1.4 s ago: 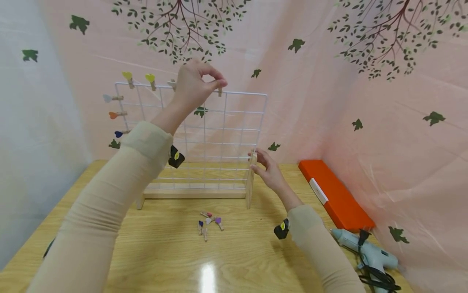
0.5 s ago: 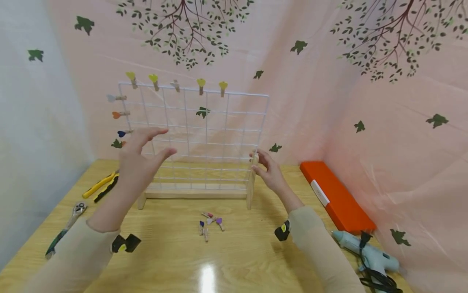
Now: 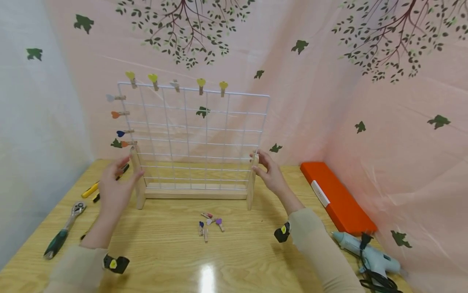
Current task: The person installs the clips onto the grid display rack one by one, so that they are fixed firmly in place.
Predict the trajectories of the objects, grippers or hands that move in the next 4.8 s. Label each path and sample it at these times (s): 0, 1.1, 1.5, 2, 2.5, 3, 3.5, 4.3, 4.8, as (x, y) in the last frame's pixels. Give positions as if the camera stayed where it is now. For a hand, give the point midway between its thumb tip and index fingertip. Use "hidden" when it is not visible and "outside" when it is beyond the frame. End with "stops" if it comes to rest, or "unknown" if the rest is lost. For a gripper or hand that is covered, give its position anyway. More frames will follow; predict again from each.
purple heart clip: (219, 223) (219, 223) (219, 223) (219, 223) (219, 223) (223, 223) (228, 222) (250, 117) (246, 88)
right hand: (254, 159) (254, 159) (255, 159) (251, 184) (222, 220) (222, 222) (227, 218) (251, 112) (246, 80)

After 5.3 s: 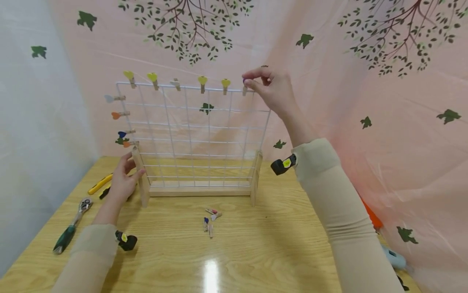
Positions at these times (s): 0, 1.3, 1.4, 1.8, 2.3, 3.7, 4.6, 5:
pale blue heart clip: (215, 216) (215, 216) (215, 216) (215, 218) (217, 218) (270, 85) (265, 89) (264, 87)
right hand: (245, 80) (216, 217) (214, 218) (212, 219) (215, 218) (272, 77) (261, 87) (231, 152)

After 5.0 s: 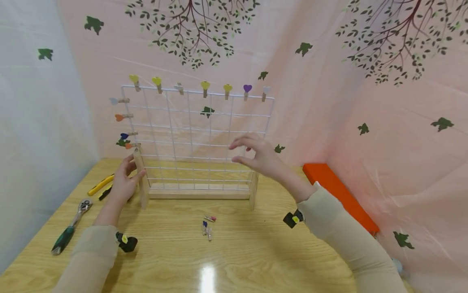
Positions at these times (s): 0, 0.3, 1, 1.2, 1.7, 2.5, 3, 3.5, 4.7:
magenta heart clip: (211, 219) (211, 219) (209, 218) (210, 219) (220, 211) (269, 135) (279, 114) (274, 113) (275, 115)
right hand: (232, 155) (215, 191) (210, 218) (211, 219) (219, 212) (271, 132) (284, 112) (278, 111) (207, 218)

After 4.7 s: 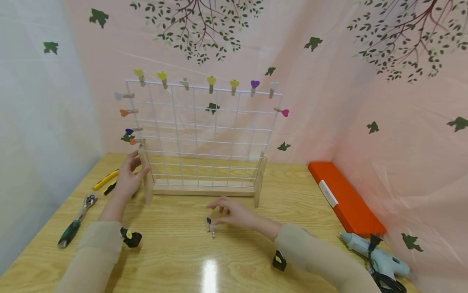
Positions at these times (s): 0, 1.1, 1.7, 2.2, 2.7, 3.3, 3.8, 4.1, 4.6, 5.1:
navy heart clip: (208, 223) (213, 217) (250, 168) (283, 136) (277, 126) stops
right hand: (211, 216) (216, 212) (253, 168) (287, 135) (283, 124) (285, 135) (235, 194) (220, 216) (213, 230) (219, 224)

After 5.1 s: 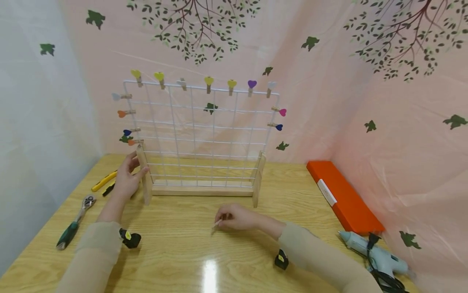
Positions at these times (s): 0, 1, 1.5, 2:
pale pink heart clip: (216, 226) (269, 168) (278, 147) (271, 140)
right hand: (218, 224) (269, 165) (281, 146) (274, 139)

